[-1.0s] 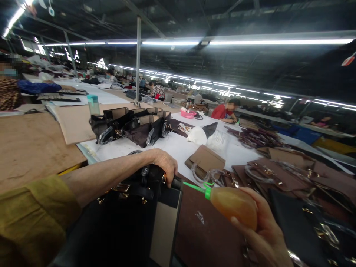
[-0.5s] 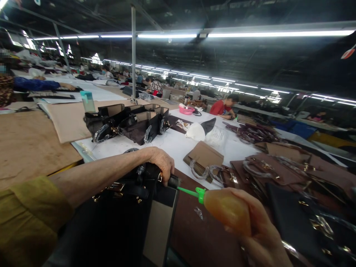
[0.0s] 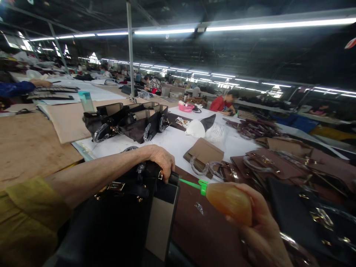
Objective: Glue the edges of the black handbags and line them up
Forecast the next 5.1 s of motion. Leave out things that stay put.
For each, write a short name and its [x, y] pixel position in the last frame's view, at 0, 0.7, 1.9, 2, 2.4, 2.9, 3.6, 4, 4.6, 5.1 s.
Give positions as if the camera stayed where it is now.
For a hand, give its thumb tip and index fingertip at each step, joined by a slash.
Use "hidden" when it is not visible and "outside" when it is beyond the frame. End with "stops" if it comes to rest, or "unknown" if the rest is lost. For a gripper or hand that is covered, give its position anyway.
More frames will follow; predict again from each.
glue bottle with green nozzle: [228, 201] [226, 202] [220, 226] [221, 220] [223, 209] [217, 234] [220, 230] [214, 241] [219, 223] [211, 204]
black handbag with tan sides: [127, 219] [127, 218] [133, 216] [134, 215] [134, 215] [136, 214] [137, 213] [138, 210] [150, 187] [144, 178]
left hand: [167, 187]/[167, 184] [167, 182]/[168, 182] [168, 180]/[169, 179] [168, 181]/[169, 179] [168, 180]/[169, 180] [168, 181]/[168, 180] [169, 180]/[169, 180] [169, 179]/[169, 179] [174, 164]/[177, 166] [171, 170]/[174, 168]
right hand: [227, 213]/[236, 187] [224, 212]/[231, 188] [221, 236]/[224, 208] [222, 230]/[226, 203] [223, 218]/[229, 195] [218, 246]/[221, 217] [219, 245]/[225, 214] [215, 254]/[218, 224] [222, 230]/[224, 211] [212, 209]/[218, 193]

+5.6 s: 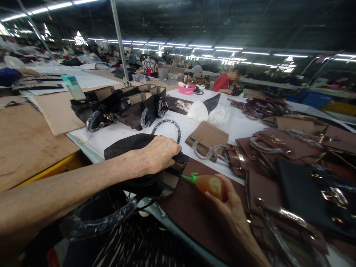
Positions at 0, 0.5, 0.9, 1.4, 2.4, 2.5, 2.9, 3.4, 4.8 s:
glue bottle with green nozzle: [209, 185] [208, 187] [209, 193] [210, 198] [209, 199] [207, 201] [208, 215] [208, 231] [212, 247]
black handbag with tan sides: [140, 171] [137, 180] [133, 186] [128, 198] [124, 209] [123, 210] [123, 212] stops
left hand: [171, 159]/[173, 157] [169, 169]/[170, 166] [167, 174]/[169, 170] [163, 186]/[166, 181] [161, 191]/[164, 187] [161, 191]/[164, 187] [161, 191]/[163, 188] [160, 194]/[163, 188] [160, 188]/[162, 186]
right hand: [208, 191]/[215, 176] [210, 191]/[215, 178] [211, 196]/[215, 182] [211, 200]/[215, 186] [210, 201]/[214, 188] [210, 202]/[213, 189] [212, 214]/[212, 198] [211, 230]/[210, 208] [212, 253]/[218, 222]

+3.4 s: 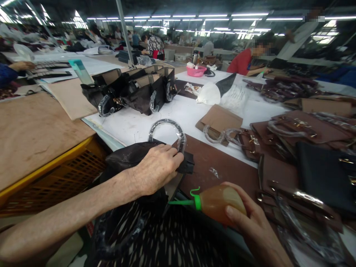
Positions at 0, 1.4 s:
glue bottle with green nozzle: [221, 205] [225, 217]
right hand: [226, 203]/[223, 186] [226, 222]/[231, 198]

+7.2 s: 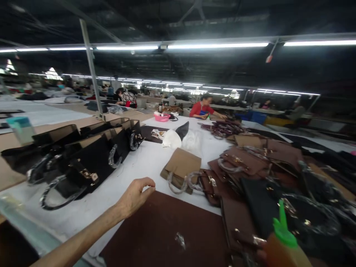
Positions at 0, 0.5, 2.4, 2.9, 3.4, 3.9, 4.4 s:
glue bottle with green nozzle: hidden hidden outside outside [306, 180] outside outside
black handbag with tan sides: [284, 219] [284, 219] hidden hidden [165, 218] [158, 212] [158, 212]
black handbag with wrapped handles: [320, 185] [320, 185] [335, 194] [346, 197] [260, 185] [286, 221] [312, 254]
left hand: [154, 186]/[156, 191] [222, 206]/[224, 207] unknown

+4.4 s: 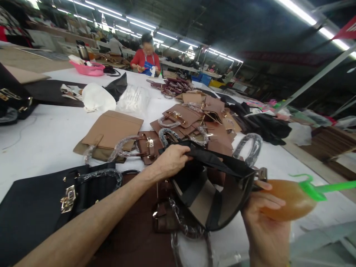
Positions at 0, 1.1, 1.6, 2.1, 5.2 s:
glue bottle with green nozzle: [286, 200] hidden hidden [204, 207] hidden
black handbag with tan sides: [50, 208] [65, 217] [68, 215] [46, 223] hidden
left hand: [190, 162]/[190, 167] [72, 192]/[75, 189] [78, 226]/[85, 215] [21, 211]/[46, 200] unknown

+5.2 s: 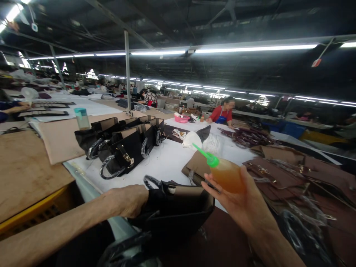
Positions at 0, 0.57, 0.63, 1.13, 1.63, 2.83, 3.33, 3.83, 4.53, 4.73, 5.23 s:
glue bottle with green nozzle: [228, 175] [224, 173] [224, 174] [224, 189] [232, 188] [251, 210] [246, 209] [245, 220] [262, 212] [249, 207] [239, 201]
black handbag with tan sides: [172, 215] [176, 210] [174, 211] [176, 218] [176, 213] [153, 224] [153, 226] [153, 227] [158, 204] [159, 201] [160, 200]
right hand: [242, 167]/[222, 165] [239, 165]/[219, 162] [240, 165]/[220, 163] [240, 175]/[217, 176] [249, 176]/[223, 176] [250, 218]/[256, 192] [246, 220]/[250, 194] [244, 230]/[250, 202] [261, 217]/[264, 193] [250, 211]/[255, 191] [241, 205]/[245, 188]

